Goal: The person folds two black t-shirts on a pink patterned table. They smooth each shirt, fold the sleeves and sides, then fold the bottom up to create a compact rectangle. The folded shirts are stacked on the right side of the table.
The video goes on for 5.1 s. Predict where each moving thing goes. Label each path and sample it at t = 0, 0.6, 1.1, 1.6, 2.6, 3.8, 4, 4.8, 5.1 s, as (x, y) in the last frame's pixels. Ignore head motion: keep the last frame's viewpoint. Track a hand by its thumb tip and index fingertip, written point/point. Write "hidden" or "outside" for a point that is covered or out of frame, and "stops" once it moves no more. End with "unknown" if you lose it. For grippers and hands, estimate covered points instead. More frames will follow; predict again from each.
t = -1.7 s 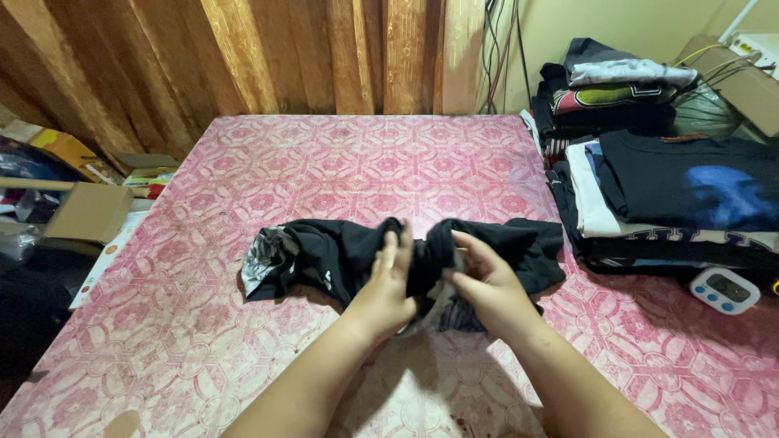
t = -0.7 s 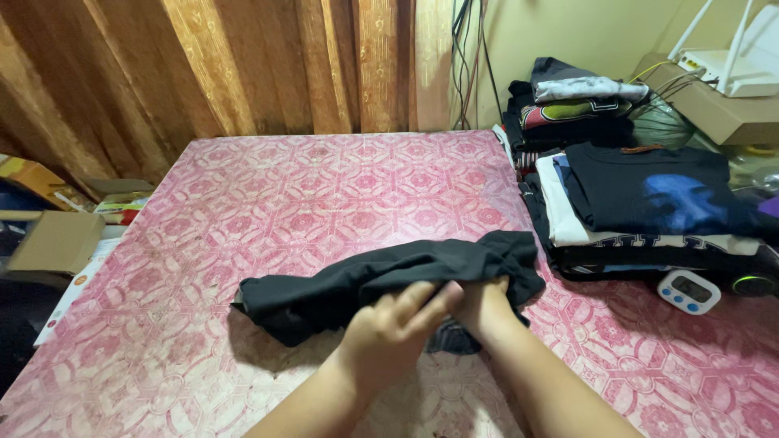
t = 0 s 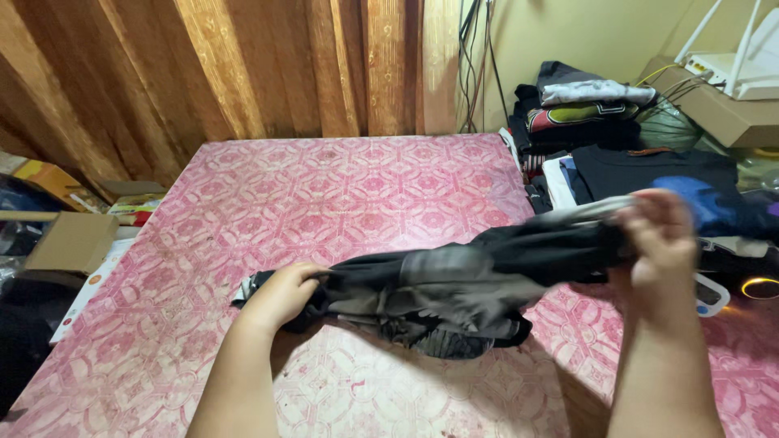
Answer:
black t-shirt with gray horse print: (438, 282) (401, 292) (398, 295) (399, 306) outside outside hidden hidden hidden
left hand: (320, 282)/(334, 270) (331, 255)/(314, 232) (321, 292)/(311, 274) (291, 331)/(286, 319) unknown
right hand: (630, 220)/(646, 207) (512, 235)/(512, 229) (472, 269)/(472, 259) (460, 347)/(461, 329) outside outside outside outside outside

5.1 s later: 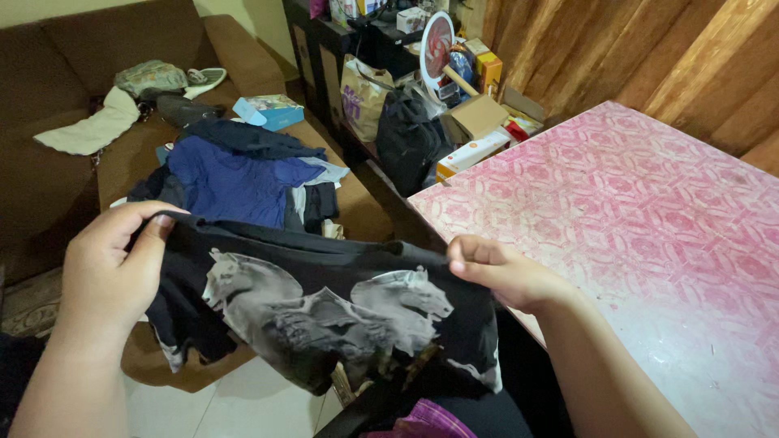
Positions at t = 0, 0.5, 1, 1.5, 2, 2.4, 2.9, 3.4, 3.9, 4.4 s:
black t-shirt with gray horse print: (323, 310) (321, 310) (335, 263) (285, 242) (291, 316) (320, 168) (715, 239) (685, 366) (695, 372) (681, 315)
left hand: (168, 223)/(177, 213) (193, 235)/(194, 220) (150, 213)/(164, 200) (91, 215)/(110, 187) (158, 298)/(163, 302) (179, 50)/(206, 56) outside outside (653, 248)/(657, 247) (642, 219)/(635, 185)
right hand: (452, 265)/(449, 271) (461, 277)/(467, 272) (479, 192)/(466, 171) (494, 177)/(476, 168) (445, 220)/(440, 226) (526, 49)/(496, 41) outside outside outside outside

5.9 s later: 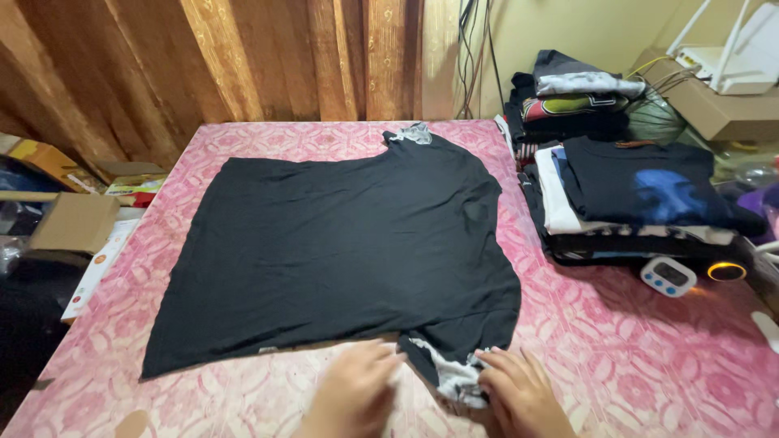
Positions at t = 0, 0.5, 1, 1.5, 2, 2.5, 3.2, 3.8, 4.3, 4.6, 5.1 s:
black t-shirt with gray horse print: (347, 255) (351, 265) (343, 273) (352, 272) (354, 270) (360, 273) (350, 308) (346, 316) (358, 310) (362, 271) (362, 217)
left hand: (382, 385)/(392, 358) (430, 387)/(431, 377) (373, 386)/(382, 362) (280, 362)/(258, 331) (277, 362)/(257, 330) (261, 364)/(249, 343) (176, 428)/(149, 388) (260, 376)/(238, 343) (317, 259)/(294, 225) (327, 225)/(303, 198) (332, 178)/(310, 155)
right hand: (490, 391)/(485, 379) (518, 395)/(513, 380) (503, 280)/(515, 287) (505, 272)/(513, 252) (506, 265)/(499, 265) (549, 268)/(566, 245) outside (540, 356)/(542, 333) (449, 238)/(461, 210) (451, 204)/(461, 181) (443, 163)/(453, 145)

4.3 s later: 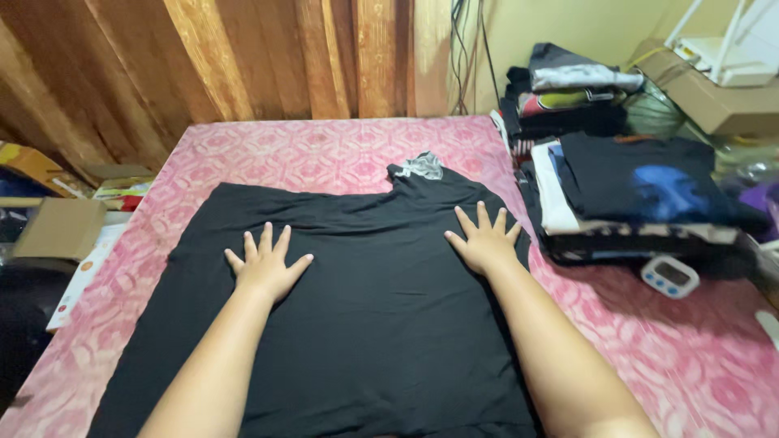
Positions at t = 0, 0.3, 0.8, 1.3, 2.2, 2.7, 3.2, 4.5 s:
black t-shirt with gray horse print: (353, 310) (357, 270) (358, 214) (341, 202) (330, 271) (346, 277) (342, 266) (336, 282)
left hand: (311, 258)/(286, 223) (320, 224)/(296, 195) (325, 174)/(303, 151) (307, 212)/(299, 190) outside/(446, 430) outside (332, 389)/(344, 364) (108, 306)/(99, 286)
right hand: (446, 235)/(459, 206) (449, 199)/(459, 175) (440, 158)/(451, 138) (454, 278)/(450, 248) (520, 304)/(519, 276) (529, 317)/(529, 280) outside/(471, 418) (487, 246)/(477, 247)

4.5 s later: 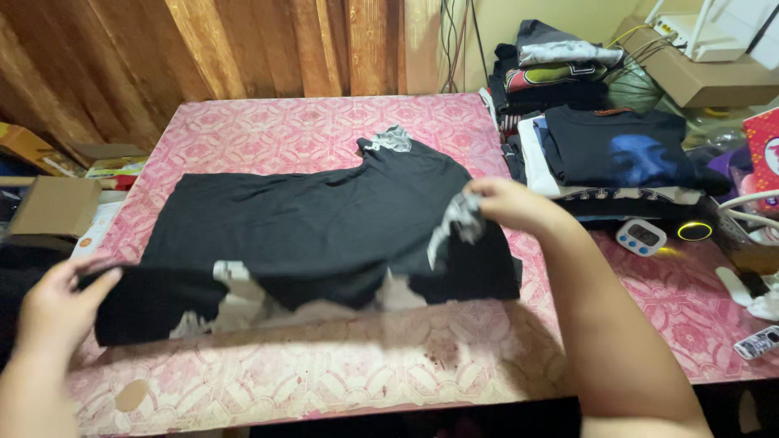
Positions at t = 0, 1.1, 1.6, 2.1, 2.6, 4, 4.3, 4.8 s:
black t-shirt with gray horse print: (329, 249) (325, 244) (322, 246) (309, 246) (305, 246) (323, 259) (319, 260) (327, 258)
left hand: (116, 275)/(106, 257) (174, 289)/(161, 265) (415, 237)/(409, 223) (375, 202)/(371, 187) (440, 258)/(429, 221) (415, 214)/(404, 191) (422, 226)/(410, 195) (419, 257)/(422, 226)
right hand: (466, 213)/(457, 214) (500, 252)/(510, 248) (424, 207)/(428, 192) (427, 186)/(432, 178) (521, 274)/(516, 267) (454, 196)/(461, 181) (456, 193)/(455, 181) (483, 231)/(473, 222)

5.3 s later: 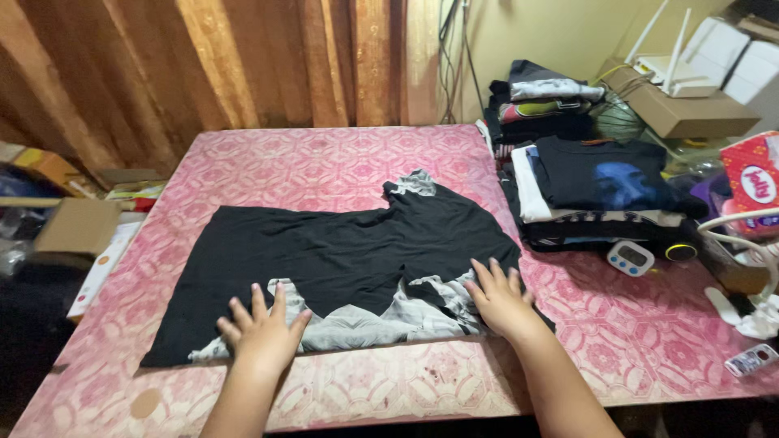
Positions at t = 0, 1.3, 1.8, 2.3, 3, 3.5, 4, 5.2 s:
black t-shirt with gray horse print: (347, 280) (328, 301) (342, 300) (343, 296) (334, 303) (347, 295) (343, 298) (346, 317)
left hand: (306, 317)/(280, 286) (398, 312)/(392, 307) (412, 312)/(413, 305) (391, 307)/(379, 270) (262, 293)/(237, 264) (210, 229)/(213, 221) (217, 239)/(223, 222) (165, 312)/(166, 299)
right hand: (470, 285)/(478, 264) (475, 323)/(487, 307) (491, 340)/(481, 314) (480, 309)/(488, 274) (416, 207)/(425, 199) (425, 193)/(432, 175) (433, 197)/(431, 172) (487, 322)/(484, 301)

